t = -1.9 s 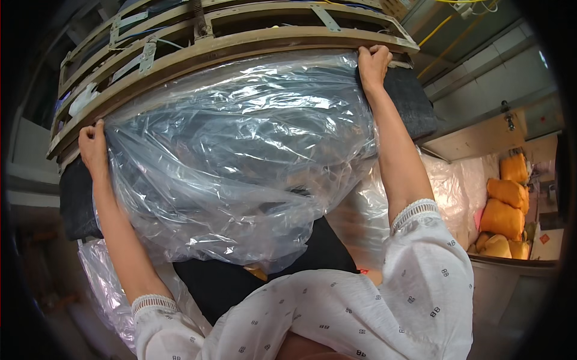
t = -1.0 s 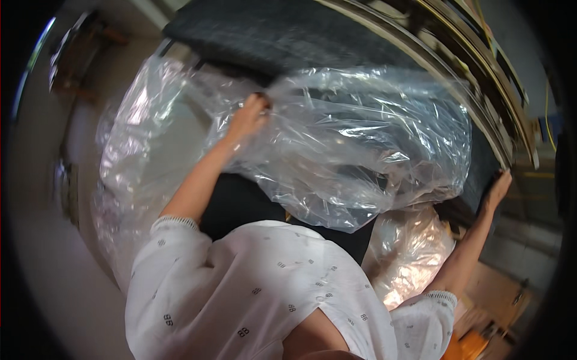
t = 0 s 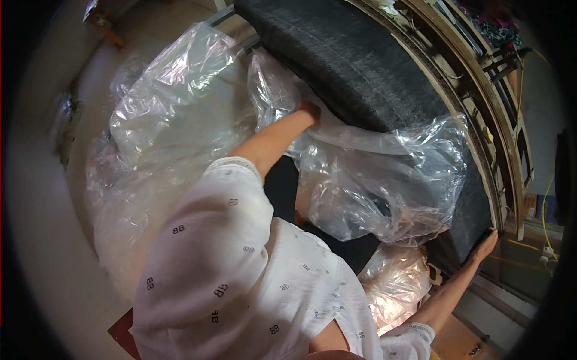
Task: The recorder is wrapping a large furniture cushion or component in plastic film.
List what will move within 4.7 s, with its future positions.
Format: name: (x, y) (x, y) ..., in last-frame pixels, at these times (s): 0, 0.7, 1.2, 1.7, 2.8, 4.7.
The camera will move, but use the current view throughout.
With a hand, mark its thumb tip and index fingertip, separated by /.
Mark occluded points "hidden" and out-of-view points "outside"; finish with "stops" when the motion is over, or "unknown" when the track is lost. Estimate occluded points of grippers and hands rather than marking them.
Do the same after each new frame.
clear plastic cover: (370, 180) (156, 132) (156, 168) (105, 179) stops
large clear plastic sheet: hidden hidden hidden hidden (375, 276) (408, 225)
left hand: (313, 120)/(312, 115) (40, 189)/(41, 186) (96, 129)/(87, 125) (177, 195)/(180, 191) (397, 92)/(397, 88) (328, 21)/(339, 5)

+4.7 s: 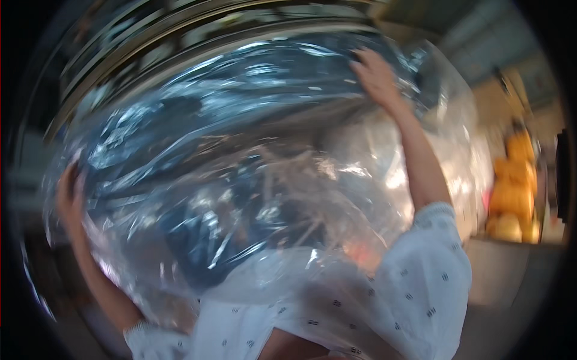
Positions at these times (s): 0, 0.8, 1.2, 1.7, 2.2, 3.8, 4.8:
large clear plastic sheet: (270, 166) (230, 154) (227, 147) (207, 143) (213, 123) (188, 129) (188, 129)
clear plastic sheet: hidden hidden hidden (118, 288) (122, 289) (322, 214) (234, 241)
left hand: (81, 179)/(73, 163) (85, 152)/(73, 155) (91, 148)/(78, 151) (92, 226)/(95, 229) (111, 259)/(113, 257) (180, 221)/(178, 213) (130, 231)/(127, 222)
right hand: (357, 66)/(361, 53) (397, 66)/(396, 60) (387, 44)/(395, 47) (257, 75)/(247, 59) (263, 56)/(258, 42) (519, 170)/(522, 169) (451, 83)/(447, 75)

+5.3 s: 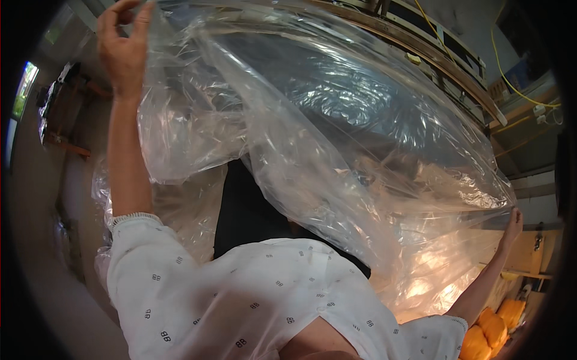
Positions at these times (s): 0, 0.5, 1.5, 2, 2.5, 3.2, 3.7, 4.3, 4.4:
large clear plastic sheet: (343, 103) (343, 103) (313, 105) (316, 111) (336, 127) (336, 127) (376, 123) (351, 134) (346, 138)
clear plastic sheet: (311, 139) (312, 157) (292, 127) (293, 123) (339, 131) (371, 161) (357, 151) (376, 153) (384, 150)
left hand: (159, 12)/outside (241, 112)/(239, 78) (212, 57)/(210, 46) (207, 45)/(199, 44) (192, 41)/(189, 44) (166, 50)/(161, 52) (99, 61)/(93, 55) (107, 90)/(111, 88) (114, 67)/(121, 64)
right hand: (515, 209)/(513, 210) (505, 181)/(512, 174) (476, 160)/(484, 152) (477, 162)/(483, 153) (464, 136)/(471, 136) (464, 164)/(469, 158) (452, 117)/(453, 118) (485, 109)/(484, 107) (505, 105)/(505, 102)

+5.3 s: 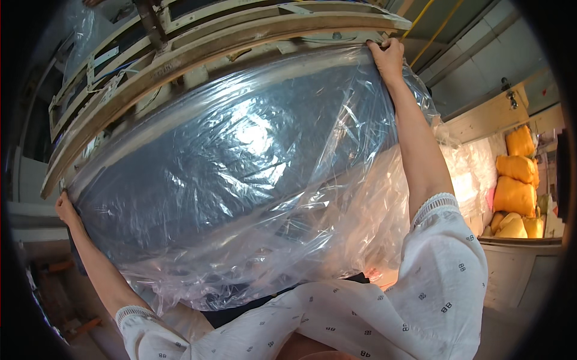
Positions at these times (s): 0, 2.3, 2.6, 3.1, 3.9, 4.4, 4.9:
large clear plastic sheet: (261, 171) (287, 220) (323, 181) (280, 180) (248, 168) (230, 142) (257, 173)
clear plastic sheet: (257, 189) (259, 243) (323, 240) (291, 236) (210, 256) (186, 275) (221, 270)
right hand: (372, 43)/(383, 46) (444, 219)/(446, 216) (520, 76)/(531, 76) (392, 81)/(391, 63) (112, 219)/(114, 205) (256, 276)/(258, 266) (438, 191)/(436, 190)

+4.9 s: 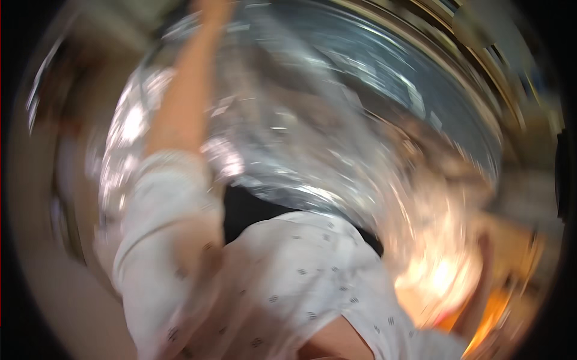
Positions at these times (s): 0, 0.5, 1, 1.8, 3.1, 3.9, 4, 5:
large clear plastic sheet: (352, 117) (380, 142) (370, 152) (399, 141) (396, 137) (373, 111) (374, 109) (389, 105)
clear plastic sheet: (302, 144) (332, 170) (329, 175) (365, 147) (367, 142) (349, 124) (355, 121) (367, 112)
left hand: outside/(232, 0) outside outside (188, 8)/(182, 11) (114, 49)/(113, 49) (167, 1)/(167, 3) outside outside
right hand: (464, 231)/(461, 230) (398, 261)/(398, 258) (391, 274)/(391, 271) (478, 169)/(486, 162) (476, 118)/(477, 117) (488, 107)/(488, 108) (489, 111)/(489, 111) (492, 113)/(491, 115)

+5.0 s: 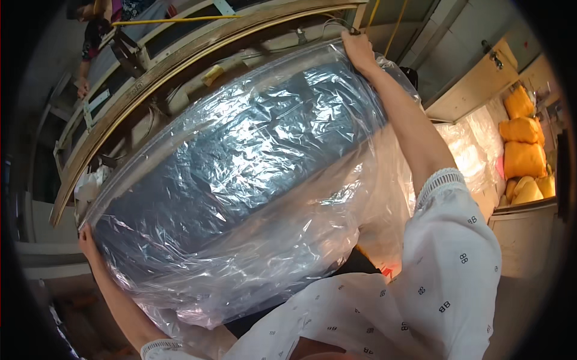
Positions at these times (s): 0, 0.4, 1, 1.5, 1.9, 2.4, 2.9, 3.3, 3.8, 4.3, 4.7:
large clear plastic sheet: (252, 175) (273, 198) (329, 236) (314, 262) (352, 245) (325, 182) (240, 217) (233, 213) (217, 237) (254, 201) (276, 209)
clear plastic sheet: (243, 207) (251, 229) (294, 258) (279, 294) (310, 269) (291, 226) (242, 271) (238, 262) (235, 286) (250, 235) (253, 242)
left hand: (69, 237)/(71, 238) (69, 265)/(58, 259) (246, 248)/(243, 251) unknown
right hand: (343, 36)/(346, 35) (368, 87)/(375, 95) (381, 150)/(374, 145) (375, 199)/(376, 195) (476, 146)/(478, 144) (372, 82)/(373, 63) (377, 42)/(387, 38) (371, 58)/(376, 48) (192, 303)/(188, 299) (404, 64)/(403, 46) (378, 122)/(381, 96)

